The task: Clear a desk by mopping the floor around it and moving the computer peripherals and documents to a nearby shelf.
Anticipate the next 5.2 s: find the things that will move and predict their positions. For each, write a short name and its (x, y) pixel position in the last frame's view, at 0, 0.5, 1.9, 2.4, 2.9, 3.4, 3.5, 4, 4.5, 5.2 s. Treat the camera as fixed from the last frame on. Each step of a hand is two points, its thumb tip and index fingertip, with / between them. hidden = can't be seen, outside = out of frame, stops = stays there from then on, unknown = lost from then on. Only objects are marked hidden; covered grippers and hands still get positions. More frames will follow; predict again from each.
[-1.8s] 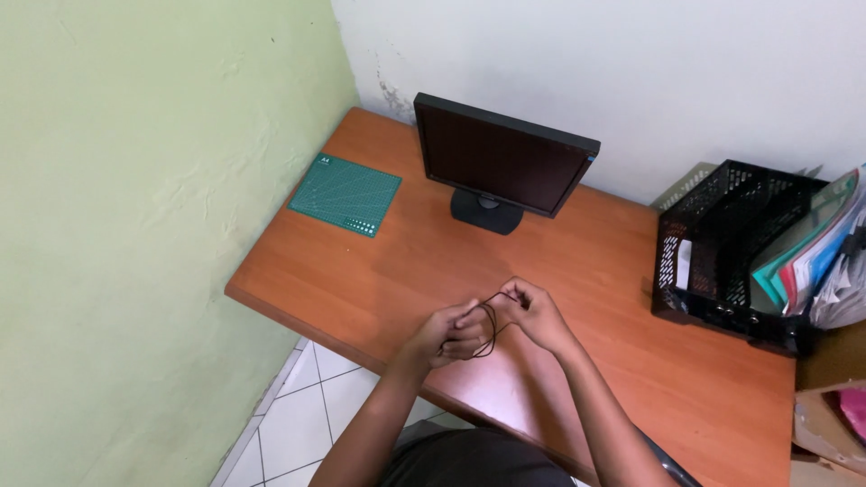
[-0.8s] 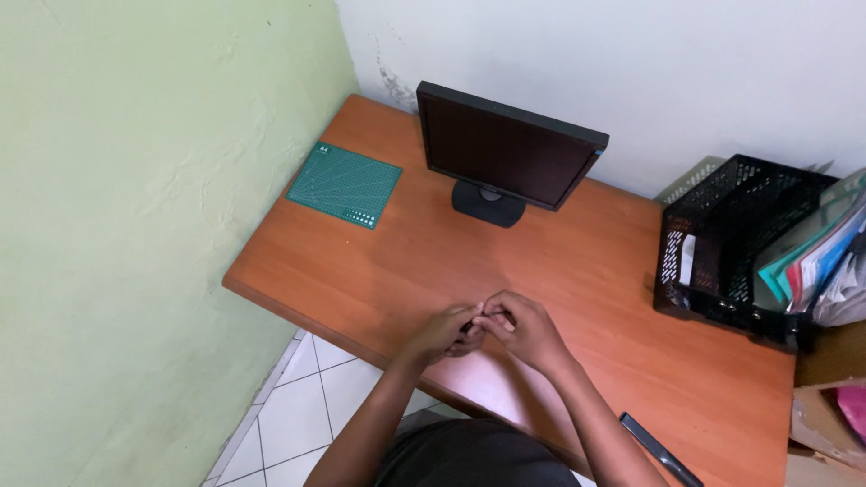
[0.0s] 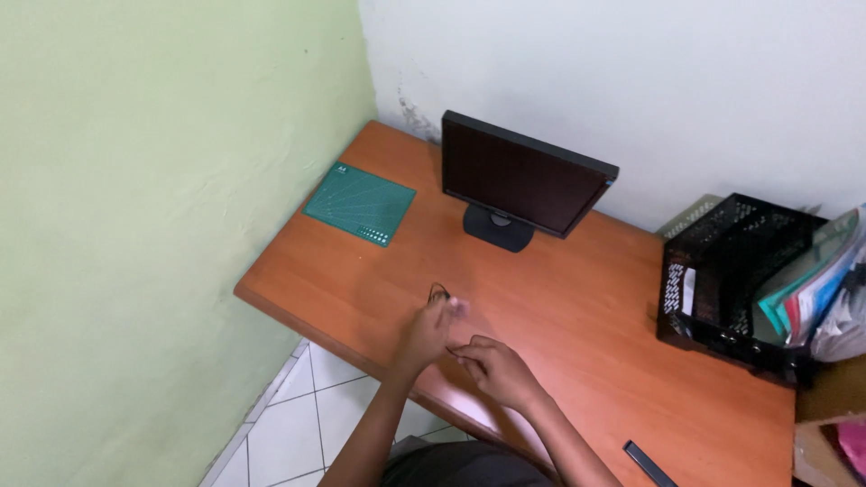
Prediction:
black wired mouse: (474, 364) (464, 342) outside outside outside outside outside outside outside outside
left hand: (453, 300)/(462, 311) (429, 333)/(415, 365) outside outside outside outside outside outside outside outside
right hand: (464, 364)/(452, 354) (448, 352)/(439, 336) outside outside outside outside outside outside outside outside

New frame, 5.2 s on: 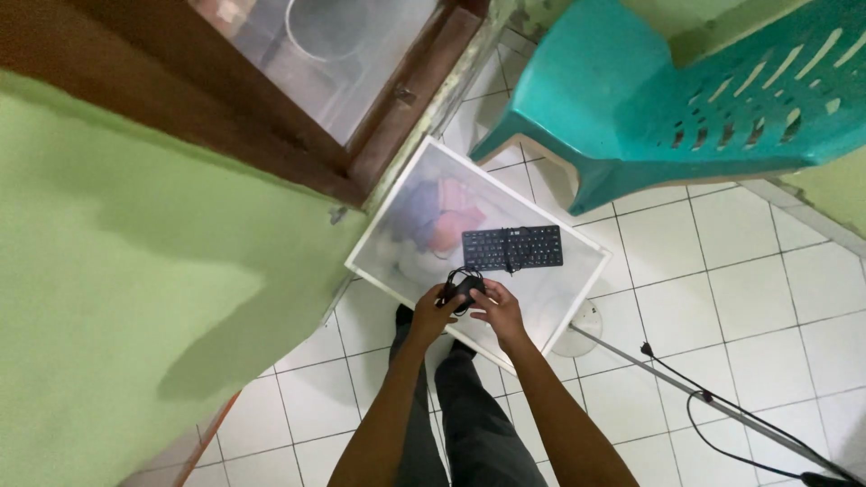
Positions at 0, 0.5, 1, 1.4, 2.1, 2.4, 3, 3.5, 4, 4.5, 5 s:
black wired mouse: (464, 291) (461, 254) (454, 248) (444, 238) (444, 238) (444, 238) (444, 238) hidden hidden hidden hidden
left hand: (462, 297)/(455, 289) (459, 258)/(451, 256) (453, 255)/(434, 246) (436, 272)/(429, 258) (373, 350)/(376, 328) (355, 372)/(364, 346) outside outside outside outside outside
right hand: (473, 292)/(477, 281) (501, 272)/(503, 269) (512, 288)/(512, 286) (522, 296)/(527, 292) (550, 398)/(568, 385) outside outside outside outside outside outside

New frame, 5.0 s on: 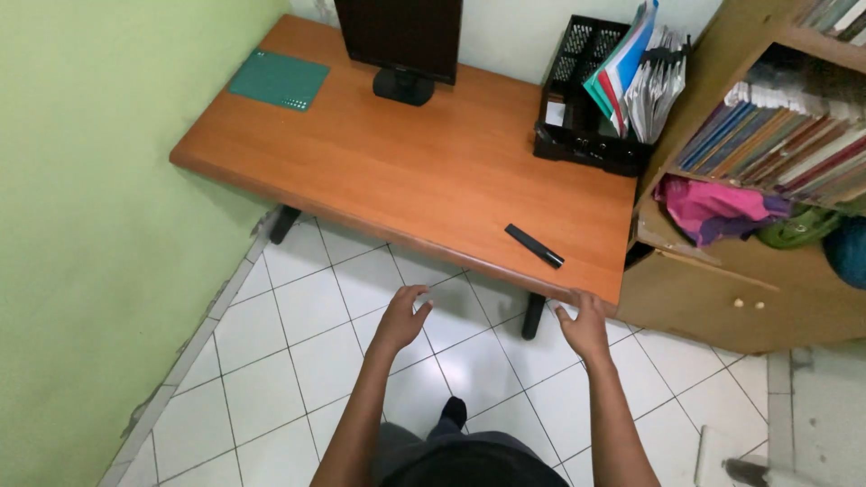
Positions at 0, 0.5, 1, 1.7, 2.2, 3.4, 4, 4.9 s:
black mesh file organizer with documents: (606, 97) (606, 97) (606, 97) (593, 101) (594, 108) (572, 106) (575, 117) (565, 150)
left hand: (431, 303)/(427, 290) (458, 205)/(457, 197) (463, 145)/(465, 139) (461, 131)/(462, 127) (457, 131)/(458, 127) (464, 129)/(464, 126) (456, 136)/(456, 132) (453, 171)/(454, 167)
right hand: (557, 306)/(574, 289) (561, 230)/(581, 218) (536, 182)/(551, 175) (514, 131)/(555, 130) (524, 139)/(556, 137) (527, 163)/(543, 133) (504, 127)/(516, 132) (536, 193)/(544, 190)

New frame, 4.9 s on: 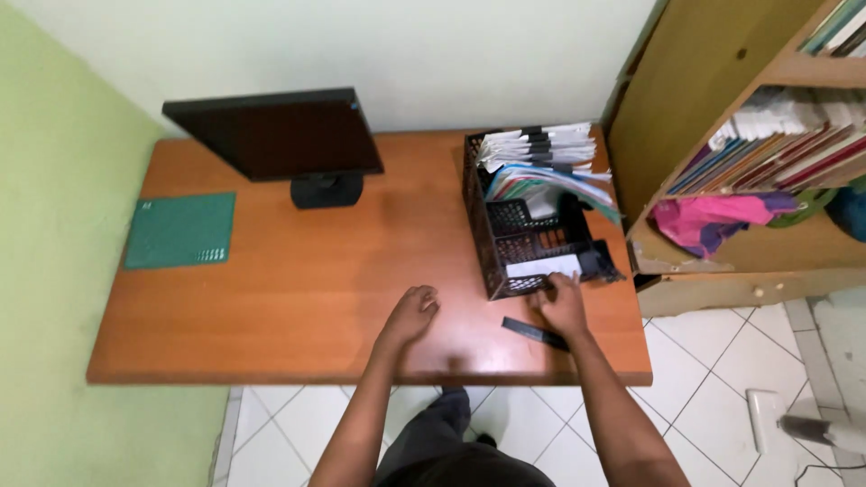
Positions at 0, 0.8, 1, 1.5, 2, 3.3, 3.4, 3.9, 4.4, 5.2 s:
black mesh file organizer with documents: (541, 211) (548, 241) (539, 228) (528, 206) (500, 196) (407, 283) (382, 313) outside outside outside
left hand: (436, 303)/(434, 293) (456, 319)/(454, 304) (457, 284)/(461, 262) (466, 216)/(476, 197) (458, 241)/(467, 229) (399, 355)/(402, 341) (390, 381)/(389, 372) outside outside outside
right hand: (538, 290)/(546, 283) (501, 291)/(512, 265) (479, 263)/(497, 237) (491, 253)/(499, 240) (515, 250)/(525, 243) (446, 316)/(446, 308) (432, 334)/(427, 327) outside outside outside

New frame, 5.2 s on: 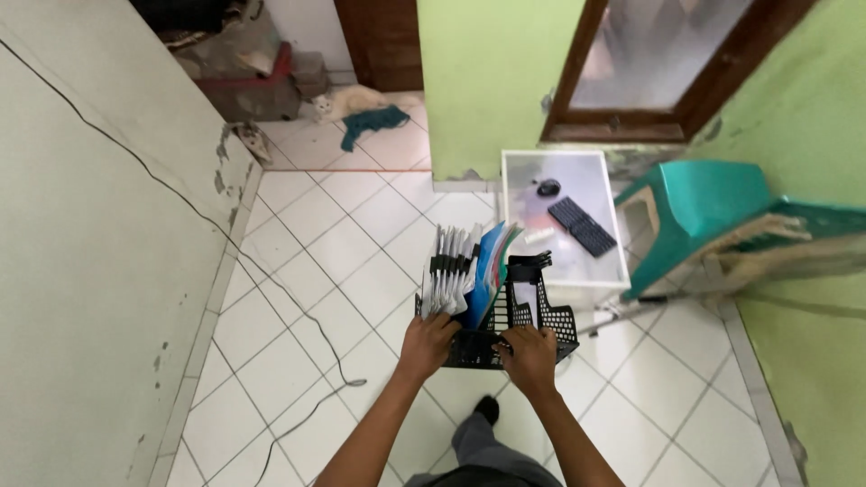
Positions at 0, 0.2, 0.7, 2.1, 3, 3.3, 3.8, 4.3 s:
black mesh file organizer with documents: (491, 298) (481, 270) (500, 220) (580, 144) (593, 143) (584, 151) (580, 158) (591, 138)
left hand: (448, 336)/(457, 328) (441, 304)/(450, 296) (458, 237)/(467, 227) (537, 119)/(548, 115) (554, 117)/(561, 117) (542, 129)/(548, 129) (535, 139)/(544, 138) (516, 158)/(528, 151)
right hand: (495, 346)/(503, 338) (488, 310)/(495, 303) (498, 244)/(504, 238) (556, 135)/(563, 131) (568, 141)/(570, 139) (557, 159)/(559, 155) (554, 164)/(558, 160) (543, 209)/(556, 206)

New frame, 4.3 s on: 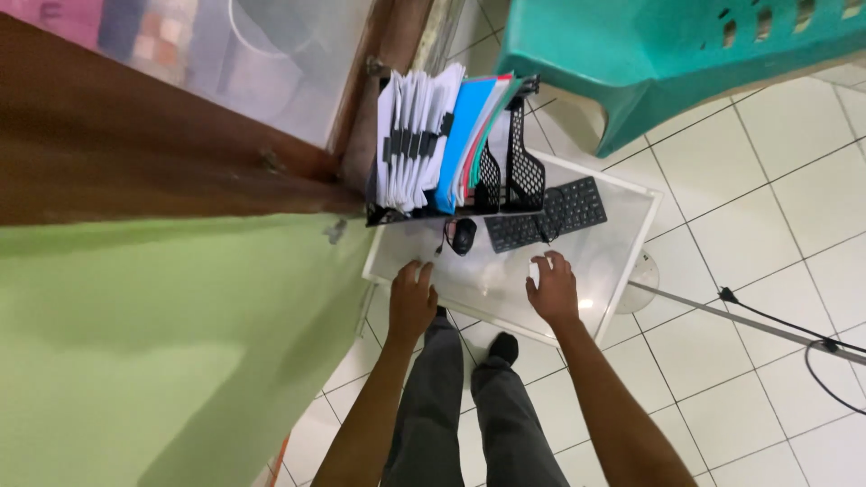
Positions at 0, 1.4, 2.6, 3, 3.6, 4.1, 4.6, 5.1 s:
black wired mouse: (463, 235) (463, 235) (463, 235) (463, 235) (463, 235) (439, 240) (438, 248) (462, 291)
black mesh file organizer with documents: (453, 149) (441, 165) (458, 195) (479, 188) (495, 181) (491, 158) stops
small black keyboard: (547, 216) (553, 253) (538, 284) stops
small white plastic strip: (533, 275) (533, 275) (533, 275) (533, 275) (533, 275) (532, 309) (524, 312) (533, 330)
left hand: (433, 288)/(429, 263) (486, 233)/(496, 218) (401, 267)/(397, 254) (411, 240)/(418, 229) (428, 258)/(426, 234) (435, 274)/(434, 249) (436, 291)/(437, 258) (462, 313)/(454, 281)
right hand: (530, 280)/(535, 259) (531, 291)/(531, 257) (497, 275)/(506, 270) (503, 279)/(513, 276) (520, 267)/(529, 257) (524, 316)/(539, 295) (520, 326)/(530, 306) (527, 349)/(542, 326)

